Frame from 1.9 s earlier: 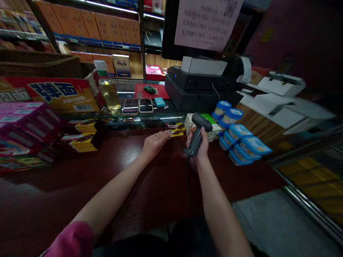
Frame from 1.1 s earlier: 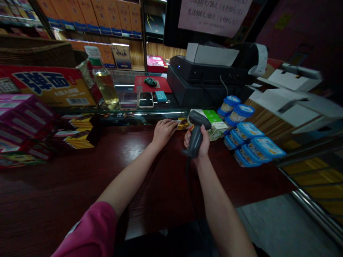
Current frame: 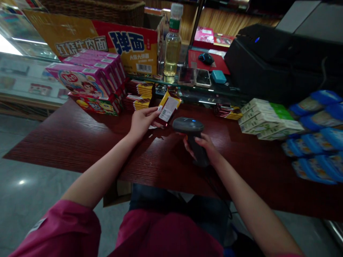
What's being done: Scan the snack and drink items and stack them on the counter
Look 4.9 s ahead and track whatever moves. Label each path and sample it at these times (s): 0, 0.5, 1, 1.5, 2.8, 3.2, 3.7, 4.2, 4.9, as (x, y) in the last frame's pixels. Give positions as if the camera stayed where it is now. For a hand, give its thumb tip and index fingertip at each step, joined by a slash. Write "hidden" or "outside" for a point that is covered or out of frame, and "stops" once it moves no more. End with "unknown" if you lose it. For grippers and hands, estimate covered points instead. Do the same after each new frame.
black handheld barcode scanner: (193, 138) (192, 138) (258, 120) (285, 120) (209, 133) (205, 135) (198, 139) (244, 125) (255, 127)
yellow and maroon snack packet: (167, 109) (170, 119) (206, 112) (247, 110) (230, 107) (230, 107) (230, 107) hidden hidden
yellow and maroon snack packet: (137, 99) (137, 99) (137, 99) (137, 99) (146, 101) (175, 115) (174, 122) (199, 115) (243, 106)
left hand: (160, 111)/(161, 108) (165, 116)/(167, 117) (193, 117)/(195, 111) (226, 118)/(235, 115) (145, 109)/(148, 101) (169, 112)/(170, 109) (171, 115)/(173, 114) (194, 119)/(190, 114) (232, 116)/(239, 110)
right hand: (194, 138)/(186, 140) (190, 135)/(183, 138) (271, 114)/(248, 114) (306, 113)/(274, 109) (212, 127)/(197, 130) (207, 129)/(195, 133) (196, 134)/(190, 140) (256, 117)/(233, 119) (270, 120)/(249, 119)

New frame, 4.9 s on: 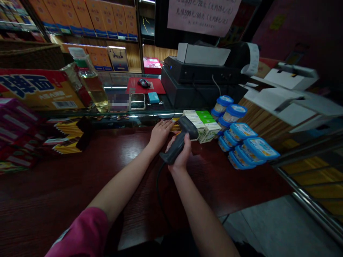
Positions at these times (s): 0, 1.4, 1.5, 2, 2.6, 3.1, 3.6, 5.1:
black handheld barcode scanner: (181, 140) (106, 168) (107, 168) (108, 170) (178, 147) (203, 150) (198, 148) (115, 158)
yellow and maroon snack packet: (173, 121) (143, 128) (143, 128) (143, 128) hidden hidden hidden hidden
yellow and maroon snack packet: (62, 141) (95, 148) (98, 149) (99, 150) (154, 127) (180, 120) (174, 120) (169, 119)
yellow and maroon snack packet: hidden (63, 143) (63, 143) (63, 143) (63, 143) (63, 143) (63, 143) (102, 138)
left hand: (171, 130)/(175, 123) (77, 150)/(86, 148) (82, 150)/(91, 149) (82, 150)/(92, 149) (143, 137)/(147, 129) (174, 125)/(178, 120) (169, 127)/(174, 122) (90, 138)/(95, 135)
right hand: (186, 132)/(176, 133) (102, 174)/(104, 171) (100, 175)/(104, 172) (99, 179)/(103, 172) (179, 148)/(172, 142) (208, 149)/(192, 145) (204, 146)/(188, 144) (117, 156)/(110, 159)

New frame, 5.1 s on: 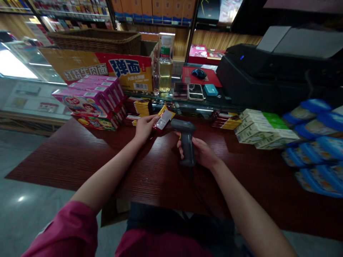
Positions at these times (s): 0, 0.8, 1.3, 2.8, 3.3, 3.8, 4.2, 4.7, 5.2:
black handheld barcode scanner: (185, 139) (183, 141) (219, 143) (229, 154) (192, 141) (184, 148) (182, 150) (204, 147) (248, 161)
yellow and maroon snack packet: (163, 119) (166, 121) (187, 116) (228, 114) (228, 114) (228, 114) (228, 114) (228, 114) hidden
yellow and maroon snack packet: hidden (136, 119) (136, 119) (136, 119) (140, 121) (165, 132) (165, 132) (166, 140) (243, 117)
left hand: (159, 118)/(159, 116) (162, 119)/(162, 117) (184, 120)/(184, 115) (182, 134)/(194, 126) (135, 125)/(141, 119) (161, 127)/(164, 130) (161, 127)/(163, 132) (167, 135)/(166, 133) (235, 123)/(245, 118)
right hand: (190, 138)/(178, 139) (188, 141)/(177, 139) (224, 144)/(213, 139) (239, 156)/(220, 150) (196, 138)/(184, 138) (189, 149)/(179, 147) (186, 152)/(176, 149) (210, 148)/(196, 143) (254, 162)/(238, 154)

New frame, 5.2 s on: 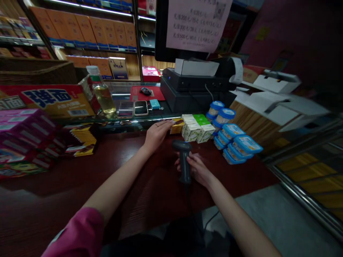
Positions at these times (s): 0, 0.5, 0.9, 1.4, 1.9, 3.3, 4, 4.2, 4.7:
black handheld barcode scanner: (184, 158) (183, 156) (183, 157) (140, 162) (124, 160) (168, 154) (185, 160) stops
yellow and maroon snack packet: (79, 149) (79, 149) (79, 149) (85, 149) (107, 157) (129, 141) (175, 122) stops
left hand: (169, 129)/(175, 124) (171, 128)/(176, 124) (168, 132)/(174, 123) (82, 157)/(87, 146) (95, 165)/(103, 155) (121, 148)/(123, 142) (169, 129)/(176, 123) (170, 129)/(176, 123) (171, 133)/(178, 128)
right hand: (186, 158)/(179, 154) (185, 155)/(178, 154) (185, 156)/(177, 153) (143, 160)/(135, 160) (125, 158)/(121, 159) (170, 155)/(163, 153) (187, 159)/(178, 156) stops

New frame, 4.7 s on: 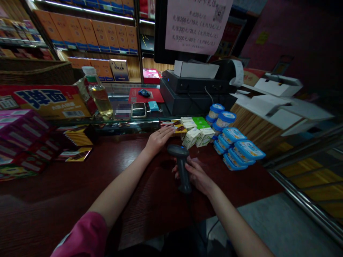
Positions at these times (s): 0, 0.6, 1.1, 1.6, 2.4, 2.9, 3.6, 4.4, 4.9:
black handheld barcode scanner: (181, 165) (184, 161) (177, 147) (162, 142) (143, 154) (142, 156) (174, 168) (178, 169) (179, 167)
yellow and maroon snack packet: (74, 154) (74, 154) (74, 154) (80, 154) (125, 140) (127, 150) (140, 132) (173, 122) (174, 122)
left hand: (169, 136)/(177, 131) (165, 129)/(170, 125) (151, 139)/(158, 130) (83, 163)/(81, 152) (112, 142)/(116, 147) (118, 147)/(122, 141) (128, 139)/(135, 131) (162, 132)/(172, 123) (164, 131)/(172, 121)
right hand: (184, 164)/(175, 160) (187, 160)/(178, 156) (179, 144)/(171, 144) (162, 138)/(157, 142) (147, 151)/(139, 154) (145, 153)/(136, 157) (180, 168)/(169, 166) (183, 168)/(172, 166) (183, 166)/(173, 165)

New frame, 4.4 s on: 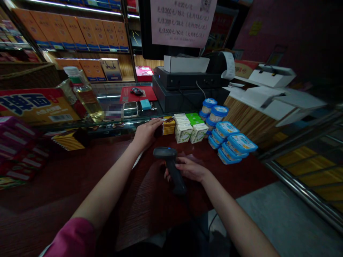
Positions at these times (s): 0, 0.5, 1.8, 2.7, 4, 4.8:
black handheld barcode scanner: (171, 167) (172, 166) (138, 173) (144, 170) (170, 167) (114, 150)
yellow and maroon snack packet: (63, 133) (63, 133) (97, 145) (118, 153) (163, 121) (163, 121)
yellow and maroon snack packet: hidden hidden (62, 137) (62, 137) (62, 137) (72, 139)
left hand: (155, 131)/(165, 121) (157, 129)/(164, 119) (84, 151)/(86, 145) (111, 157)/(113, 151) (124, 153)/(132, 140) (61, 147)/(67, 141)
right hand: (176, 166)/(166, 165) (175, 165)/(167, 163) (141, 174)/(133, 172) (146, 169)/(141, 168) (171, 165)/(164, 165) (113, 146)/(110, 148)

